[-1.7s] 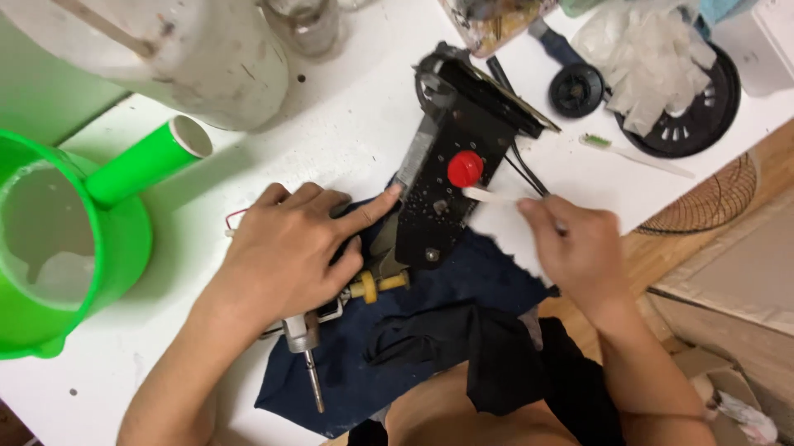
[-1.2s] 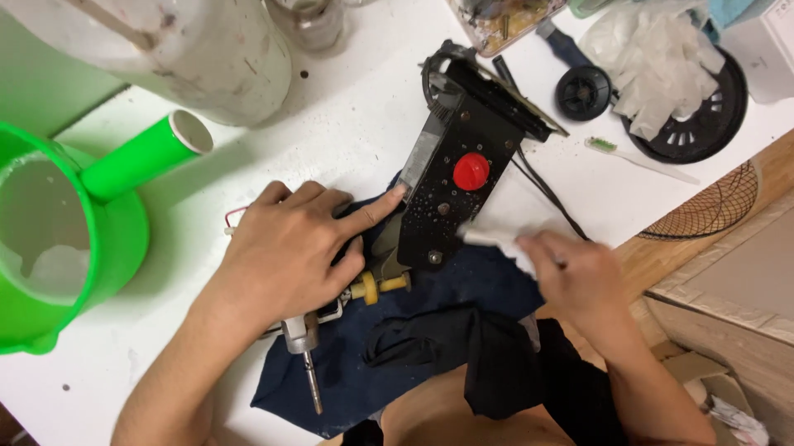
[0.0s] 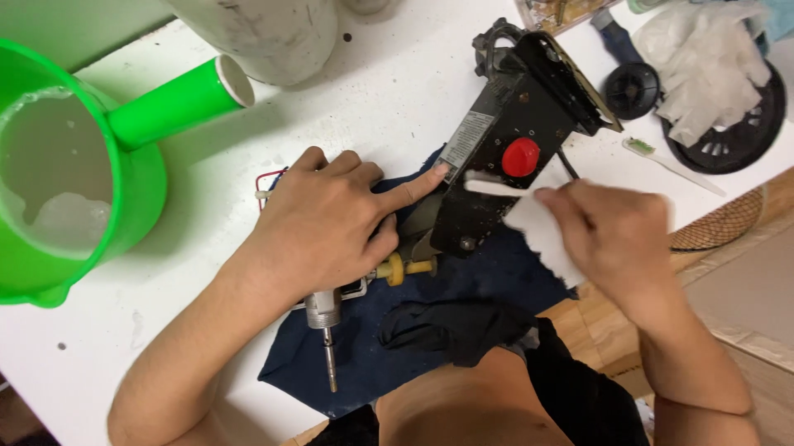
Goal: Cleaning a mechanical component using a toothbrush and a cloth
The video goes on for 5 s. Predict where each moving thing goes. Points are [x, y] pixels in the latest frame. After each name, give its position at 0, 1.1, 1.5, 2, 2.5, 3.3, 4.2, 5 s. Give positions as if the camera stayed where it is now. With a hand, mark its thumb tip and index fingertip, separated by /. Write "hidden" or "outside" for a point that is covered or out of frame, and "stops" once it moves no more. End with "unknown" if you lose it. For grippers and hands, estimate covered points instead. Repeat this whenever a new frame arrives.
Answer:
white toothbrush: [519, 192] [525, 208] [559, 182] [576, 163] [562, 163] [537, 142] [565, 116] [533, 137]
right hand: [531, 210]/[556, 239] [543, 221]/[535, 236] [578, 191]/[577, 232] [593, 170]/[586, 210] [579, 171]/[582, 215] [554, 153]/[563, 202] [567, 140]/[581, 188] [557, 141]/[560, 176]

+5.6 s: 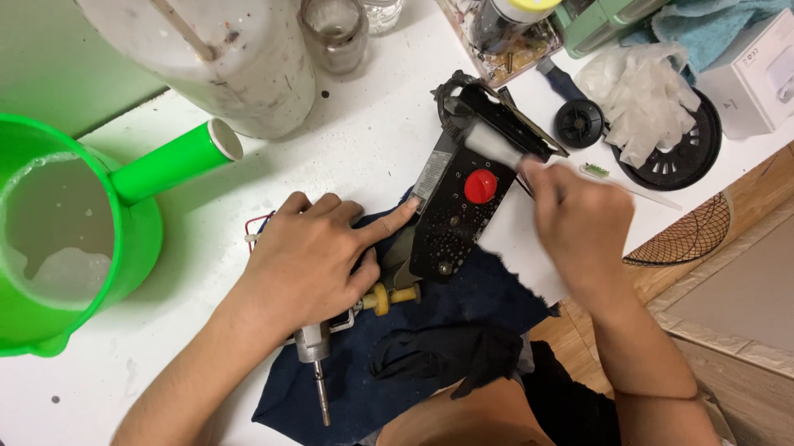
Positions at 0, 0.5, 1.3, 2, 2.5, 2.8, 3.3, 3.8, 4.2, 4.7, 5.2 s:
white toothbrush: [511, 156] [515, 144] [512, 172] [483, 276] [495, 277] [460, 287] [511, 223] [491, 235] [489, 223] [505, 224] [480, 230]
right hand: [523, 167]/[544, 197] [525, 161]/[547, 203] [532, 183]/[543, 220] [502, 272]/[508, 279] [505, 276]/[524, 291] [473, 286]/[509, 296] [519, 244]/[517, 258] [497, 247]/[506, 259] [502, 246]/[507, 261] [513, 236]/[530, 260] [492, 232]/[517, 265]

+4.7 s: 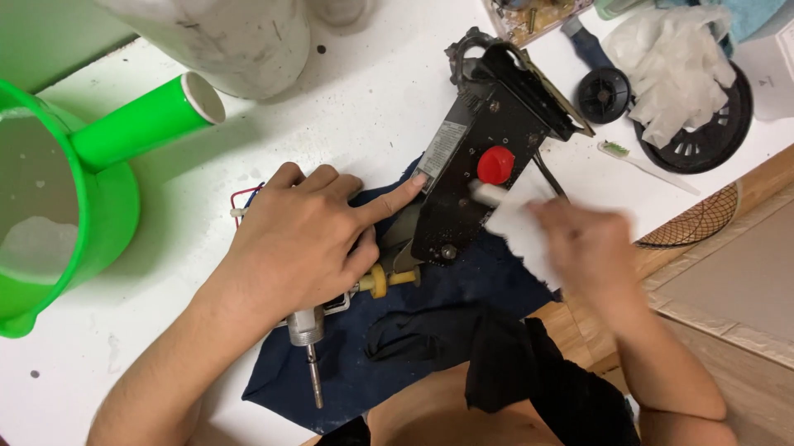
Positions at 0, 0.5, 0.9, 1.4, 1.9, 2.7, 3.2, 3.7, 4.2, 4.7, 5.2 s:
white toothbrush: [516, 204] [490, 210] [503, 188] [496, 251] [460, 265] [527, 209] [494, 199] [480, 218] [484, 236] [500, 206] [468, 197]
right hand: [525, 218]/[541, 244] [504, 214]/[528, 250] [522, 215]/[522, 236] [508, 247]/[533, 269] [467, 267]/[502, 288] [540, 223]/[556, 255] [507, 208]/[537, 241] [500, 225]/[519, 253] [504, 234]/[512, 255] [509, 215]/[518, 242] [487, 213]/[494, 234]

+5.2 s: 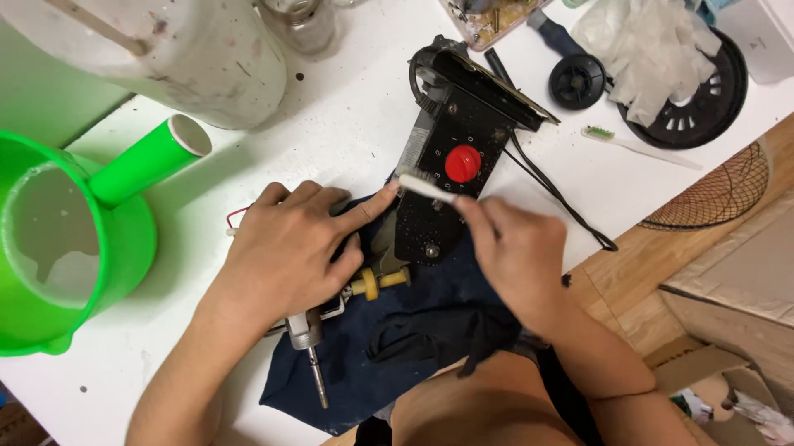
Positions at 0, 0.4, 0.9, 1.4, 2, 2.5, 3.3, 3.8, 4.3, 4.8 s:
white toothbrush: [447, 197] [477, 201] [521, 189] [505, 129] [497, 113] [464, 157] [452, 122] [439, 129] [413, 104] [404, 184]
left hand: [360, 242]/[396, 184] [357, 241]/[397, 183] [357, 240]/[398, 184] [358, 242]/[396, 183] [358, 244]/[395, 185] [356, 243]/[396, 185] [357, 244]/[392, 186] [361, 245]/[390, 192] [354, 240]/[352, 251] [364, 243]/[351, 256]
right hand: [466, 210]/[477, 231] [488, 217]/[493, 235] [533, 204]/[536, 226] [512, 148]/[536, 190] [494, 150]/[534, 187] [483, 146]/[531, 184] [473, 83]/[576, 102] [464, 116]/[535, 129] [487, 161]/[491, 148] [459, 160]/[471, 183]

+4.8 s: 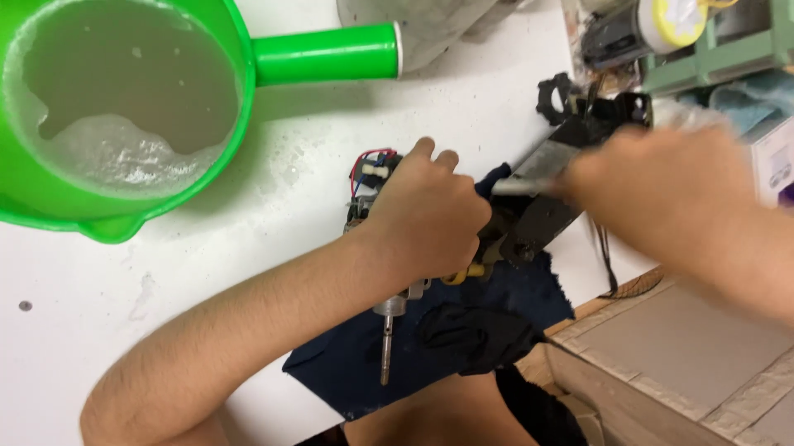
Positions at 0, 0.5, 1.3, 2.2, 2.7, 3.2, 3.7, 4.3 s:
white toothbrush: [540, 187] [587, 138] [511, 207] [501, 191] [496, 184] [535, 240] [445, 101] [141, 101]
left hand: [467, 229]/[443, 238] [461, 226]/[442, 235] [468, 231]/[445, 234] [439, 200]/[433, 206] [443, 194]/[434, 203] [452, 195]/[430, 195] [468, 203]/[446, 196] [466, 199]/[432, 193]
right hand: [627, 183]/[614, 206] [618, 126]/[684, 141] [588, 207]/[608, 212] [521, 184]/[516, 154] [553, 144]/[585, 133] [584, 240]/[604, 225] [565, 142]/[536, 133] [622, 301]/[615, 282]

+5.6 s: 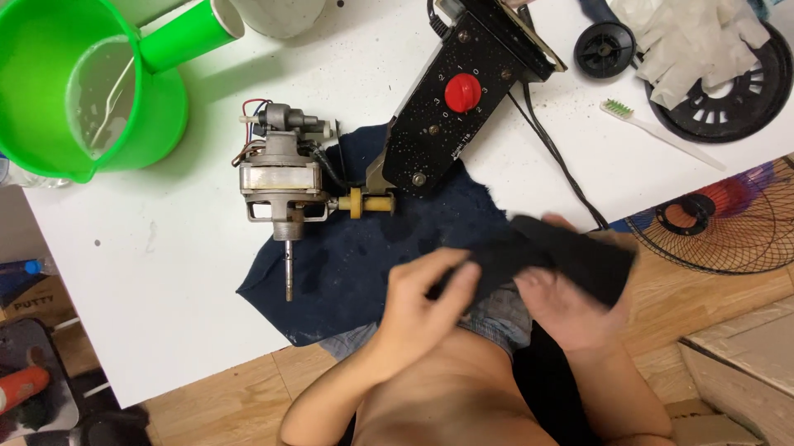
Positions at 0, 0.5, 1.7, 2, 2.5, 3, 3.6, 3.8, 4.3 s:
black cloth: [546, 254] [502, 258] [477, 315] [512, 295] [535, 99] [516, 131] [508, 136] [490, 173] [483, 133]
left hand: [472, 272]/[480, 268] [492, 323]/[493, 333] [438, 268]/[431, 267] [486, 283]/[483, 279] [405, 216]/[381, 126] [403, 216]/[394, 114] [401, 218]/[397, 124] stops
right hand: [573, 268]/[561, 246] [534, 255]/[519, 220] [504, 357]/[521, 345] [499, 299]/[487, 277] [555, 111]/[539, 116] [522, 120]/[511, 134] [524, 157]/[509, 182] [484, 164]/[487, 180] [508, 150]/[483, 163]

